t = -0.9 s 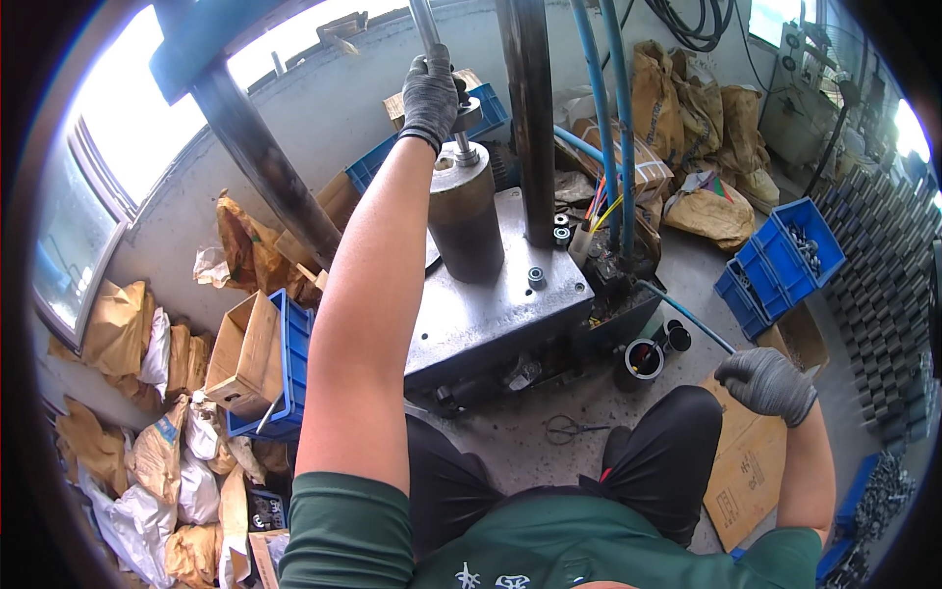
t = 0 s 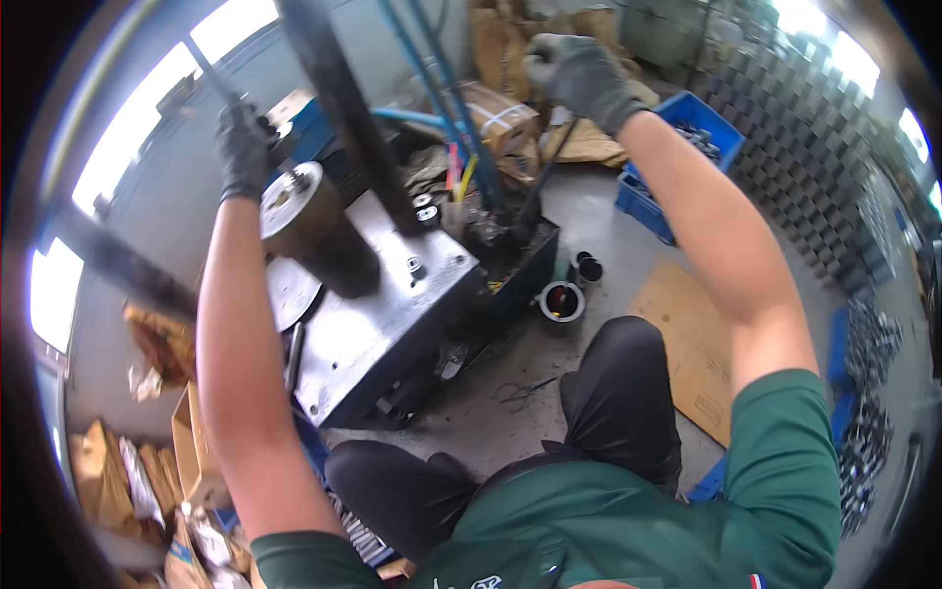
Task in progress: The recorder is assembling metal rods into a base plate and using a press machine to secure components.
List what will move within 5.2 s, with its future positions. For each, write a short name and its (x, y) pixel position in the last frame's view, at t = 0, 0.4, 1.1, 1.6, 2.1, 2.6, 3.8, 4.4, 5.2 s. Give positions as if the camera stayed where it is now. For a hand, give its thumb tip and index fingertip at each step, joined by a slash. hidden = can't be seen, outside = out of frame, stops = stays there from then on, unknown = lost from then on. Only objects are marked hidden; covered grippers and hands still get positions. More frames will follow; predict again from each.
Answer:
steel rod with round collar: (259, 128) (267, 165) (394, 337) (449, 379) (542, 369) (842, 447) (810, 516) (811, 500) hidden
press lever with ball knob: (556, 156) (570, 170) (604, 229) stops
left hand: (239, 98)/(255, 106) (241, 161)/(252, 160) (364, 315)/(379, 325) (404, 339)/(436, 343) (486, 327)/(496, 316) (526, 351)/(533, 349) (512, 357)/(520, 359) (515, 358)/(521, 359) (311, 451)/(310, 440)
right hand: (532, 61)/(537, 60) (549, 72)/(555, 70) (671, 192)/(654, 184) (482, 357)/(466, 383) (592, 356)/(568, 369) (846, 442)/(849, 432) (811, 481)/(824, 476) (804, 484)/(815, 479) (581, 313)/(579, 308)

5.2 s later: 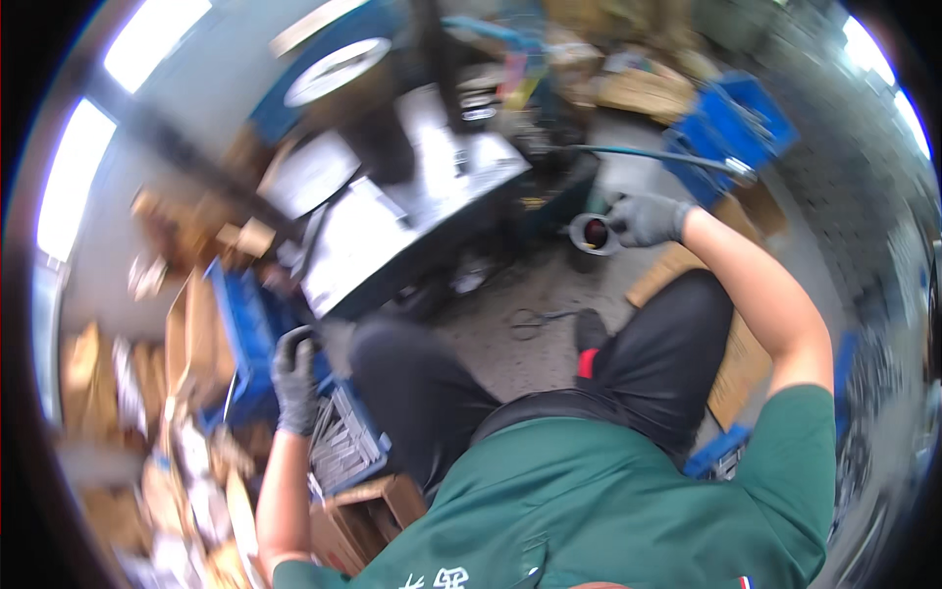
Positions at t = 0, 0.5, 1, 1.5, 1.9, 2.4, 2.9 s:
flattened cardboard sheet: (721, 346) (721, 346) (721, 346) (721, 346) (736, 315) (711, 325) (716, 321)
left hand: (313, 339)/(314, 327) (414, 460)/(405, 456) (384, 468)/(370, 465) (382, 462)/(375, 464) (363, 375)/(355, 373) (338, 236)/(325, 222) (375, 253)/(365, 233)
right hand: (625, 241)/(622, 236) (563, 244)/(566, 240) (570, 239)/(579, 240) (610, 217)/(603, 213) (686, 312)/(682, 314) (681, 363)/(669, 368) (688, 357)/(679, 364)

